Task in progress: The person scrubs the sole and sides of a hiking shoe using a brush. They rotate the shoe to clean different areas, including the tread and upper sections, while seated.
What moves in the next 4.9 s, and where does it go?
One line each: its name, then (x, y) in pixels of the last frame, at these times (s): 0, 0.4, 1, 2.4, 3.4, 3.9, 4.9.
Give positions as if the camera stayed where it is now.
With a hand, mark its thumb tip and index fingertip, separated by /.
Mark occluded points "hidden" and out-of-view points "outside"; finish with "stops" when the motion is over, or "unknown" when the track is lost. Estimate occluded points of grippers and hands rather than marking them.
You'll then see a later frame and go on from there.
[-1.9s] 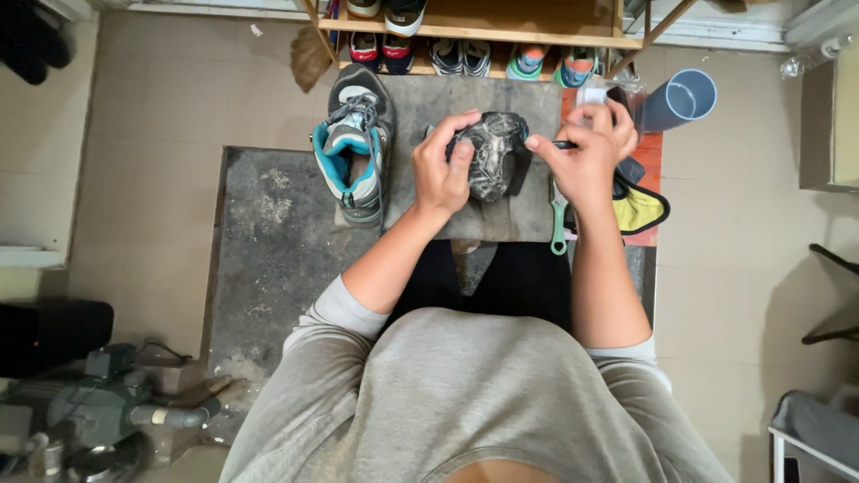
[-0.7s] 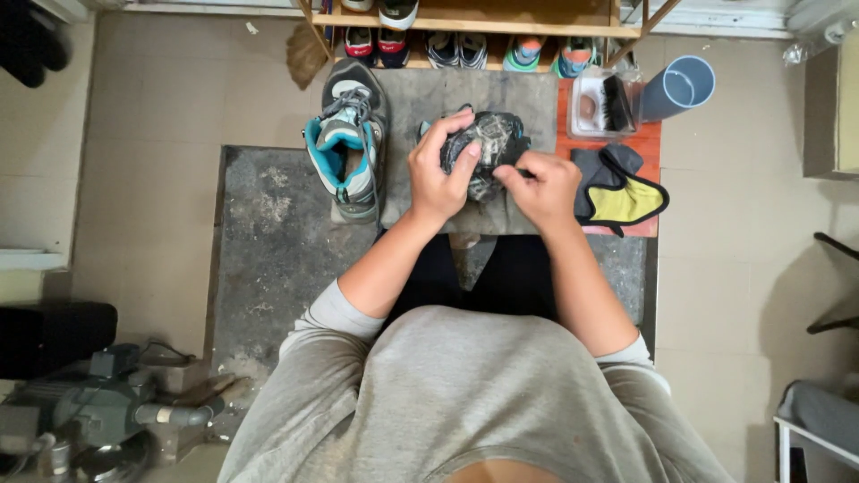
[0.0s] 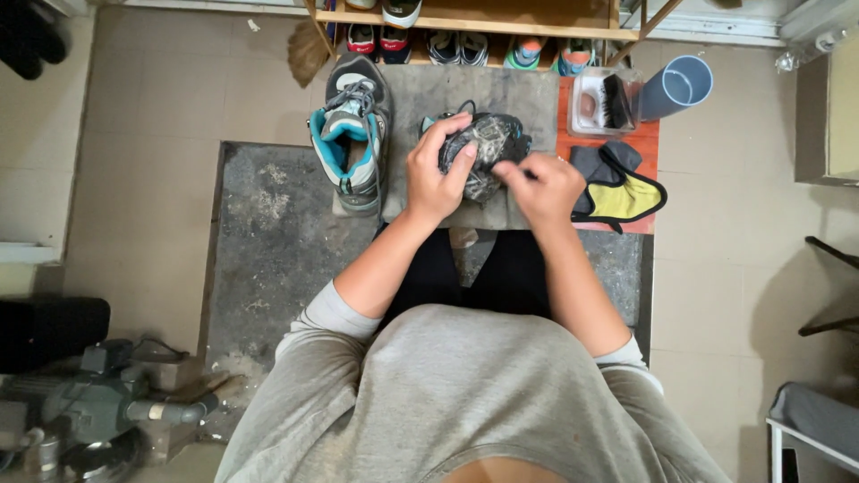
thin black scrub brush: (529, 172) (538, 173) (536, 168) (551, 163) (569, 150) (570, 144) (559, 158)
left hand: (474, 143)/(469, 121) (477, 154)/(471, 130) (454, 162)/(478, 127) (455, 163)/(476, 127) (455, 155)/(474, 122) stops
right hand: (496, 161)/(522, 175) (513, 158)/(528, 178) (486, 185)/(530, 168) (501, 165)/(535, 175) (528, 140)/(555, 155) (534, 132)/(559, 154) (518, 152)/(544, 153)

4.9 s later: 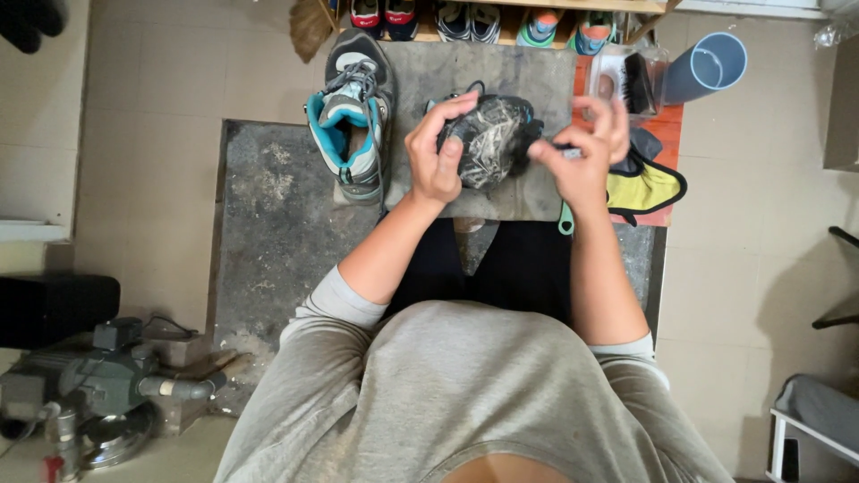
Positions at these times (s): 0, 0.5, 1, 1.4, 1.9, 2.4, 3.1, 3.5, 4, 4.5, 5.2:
gray and teal hiking shoe with black sole: (491, 138) (489, 136) (485, 140) (487, 142) (490, 145) (491, 145) (486, 152) (491, 120) (485, 129) stops
thin black scrub brush: (572, 148) (563, 147) (563, 131) (565, 128) (576, 127) (581, 122) (586, 136) (592, 186) (563, 218) (546, 218) (535, 205)
left hand: (455, 143)/(474, 104) (458, 130)/(468, 104) (461, 138)/(469, 110) (467, 141)/(473, 112) (476, 143)/(479, 114) (483, 149)/(485, 116) (491, 174)/(473, 116) (473, 159)/(458, 127) (477, 188)/(463, 160) (485, 185)/(460, 157) (487, 184)/(465, 158)
right hand: (527, 140)/(555, 142) (520, 143)/(543, 150) (524, 124)/(545, 136) (526, 119)/(549, 137) (534, 115)/(559, 139) (542, 105)/(569, 138) (564, 124)/(574, 151) (569, 181)/(582, 188) (552, 223)/(553, 221) (542, 217)/(544, 217) (520, 199)/(527, 205)

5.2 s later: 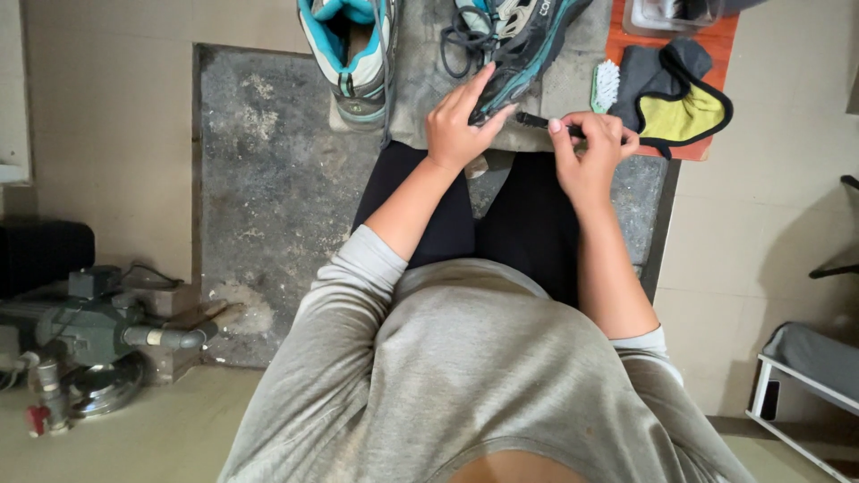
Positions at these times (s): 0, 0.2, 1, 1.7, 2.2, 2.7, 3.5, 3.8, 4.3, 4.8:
gray and teal hiking shoe with black sole: (515, 36) (516, 37) (521, 37) (521, 34) (517, 32) (519, 28) (524, 17) stops
thin black scrub brush: (569, 129) (586, 130) (593, 132) (565, 78) (588, 52) (590, 51) (591, 50) (617, 35) (588, 46) (592, 45)
left hand: (514, 104)/(492, 68) (523, 103)/(491, 47) (529, 99)/(514, 64) (512, 98)/(515, 66) (526, 97)/(514, 65) (525, 100)/(503, 62) (524, 97)/(506, 67) stops
right hand: (553, 121)/(559, 130) (571, 122)/(579, 132) (578, 124)/(587, 132) (502, 97)/(552, 81) (531, 66)/(588, 42) (531, 67)/(590, 39) (529, 61)/(579, 60) (546, 46)/(596, 43) (519, 74)/(569, 62) (523, 73)/(575, 59)

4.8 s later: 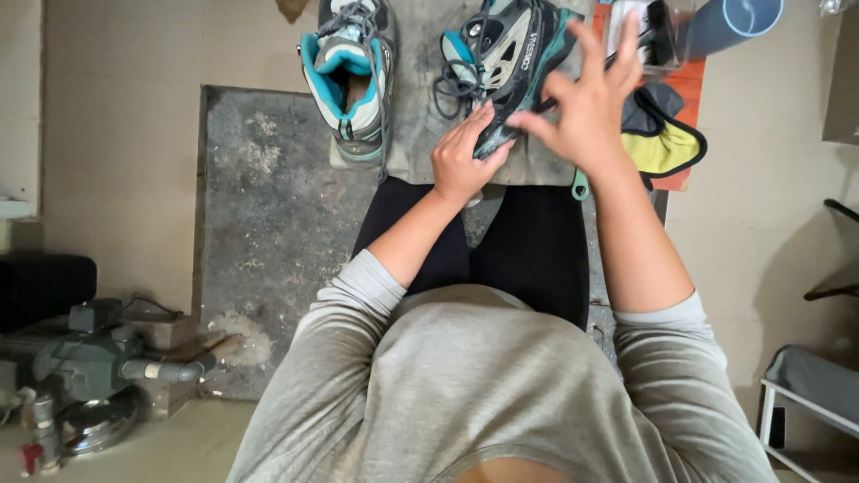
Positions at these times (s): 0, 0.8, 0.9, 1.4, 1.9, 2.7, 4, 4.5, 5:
thin black scrub brush: (568, 90) (586, 93) (571, 107) (571, 111) (596, 92) (608, 92) (541, 129) (597, 91) (600, 75)
left hand: (509, 137)/(492, 110) (510, 136)/(493, 111) (510, 137)/(493, 112) (510, 136)/(492, 111) (510, 135)/(494, 110) (510, 136)/(492, 110) (477, 140)/(491, 111) (507, 136)/(490, 110) (510, 138)/(492, 111)
right hand: (505, 115)/(553, 102) (524, 98)/(571, 97) (512, 120)/(547, 114) (510, 124)/(550, 121) (525, 95)/(571, 102) (533, 90)/(581, 102) (459, 147)/(509, 138) (513, 92)/(563, 93) (528, 81)/(574, 77)

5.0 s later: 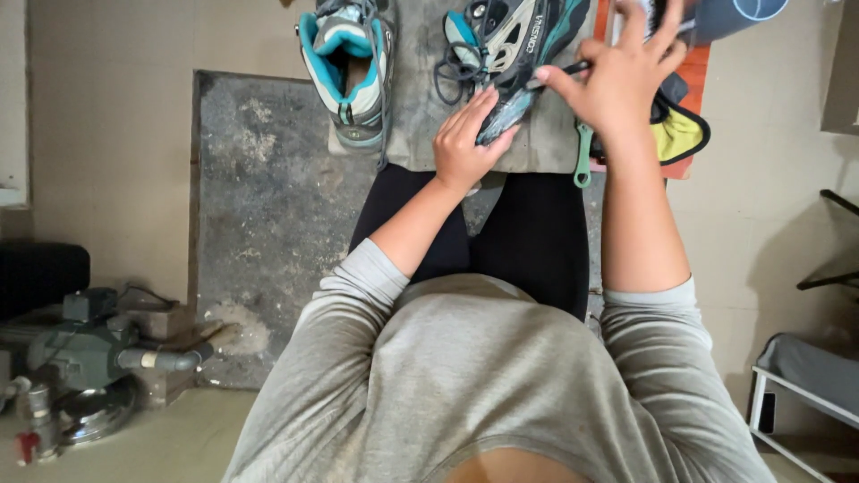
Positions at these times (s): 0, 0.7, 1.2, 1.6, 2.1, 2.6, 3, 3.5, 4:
gray and teal hiking shoe with black sole: (514, 50) (516, 51) (515, 50) (516, 48) (516, 49) (517, 49) (517, 52) (524, 66) (510, 72)
thin black scrub brush: (608, 58) (572, 83) (580, 79) (621, 55) (622, 64) (607, 80) (641, 110) (626, 141) (581, 146)
left hand: (514, 123)/(496, 95) (514, 124)/(497, 96) (516, 123)/(497, 95) (515, 123)/(497, 95) (514, 123)/(496, 95) (515, 123)/(497, 95) (497, 133)/(473, 98) (452, 117)/(458, 111) (452, 117)/(446, 105)
right hand: (535, 63)/(581, 60) (511, 107)/(548, 106) (516, 100)/(556, 97) (541, 57)/(587, 56) (541, 64)/(586, 69) (536, 82)/(574, 91) (616, 116)/(633, 121) (601, 142)/(615, 146) (576, 152)/(575, 135)

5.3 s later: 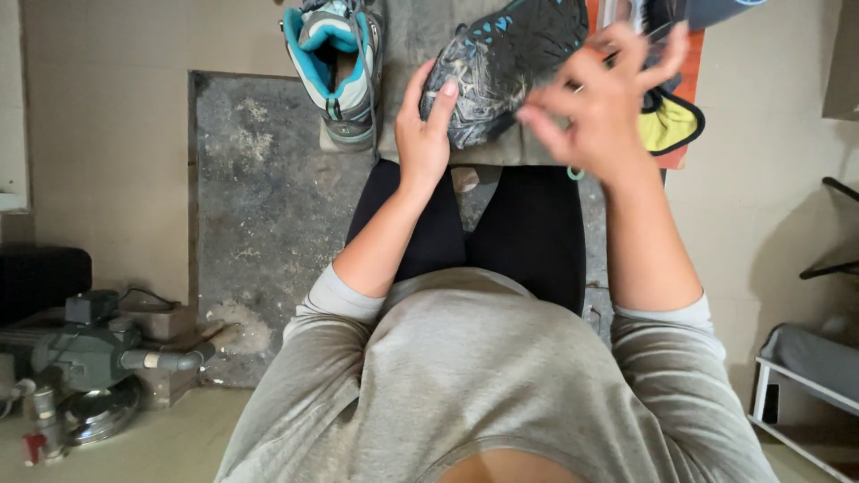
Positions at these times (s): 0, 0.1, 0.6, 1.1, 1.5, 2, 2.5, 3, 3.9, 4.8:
gray and teal hiking shoe with black sole: (503, 67) (505, 68) (508, 68) (510, 70) (511, 72) (510, 68) (508, 66) (496, 50) (500, 16) (507, 18)
thin black scrub brush: (581, 83) (561, 89) (562, 85) (580, 72) (581, 69) (566, 90) (602, 80) (672, 44) (684, 31) outside
left hand: (450, 86)/(436, 63) (454, 90)/(441, 64) (461, 90)/(448, 67) (468, 87)/(454, 63) (470, 91)/(454, 66) (464, 84)/(452, 65) (458, 81)/(448, 59) (434, 74)/(420, 42) (454, 40)/(426, 6) (490, 58)/outside
right hand: (514, 107)/(529, 102) (501, 122)/(517, 118) (502, 123)/(519, 119) (511, 114)/(532, 101) (515, 111)/(534, 101) (504, 124)/(520, 118) (534, 88)/(555, 89) (670, 54)/(674, 42) (690, 48)/(703, 9) (519, 29)/(568, 21)

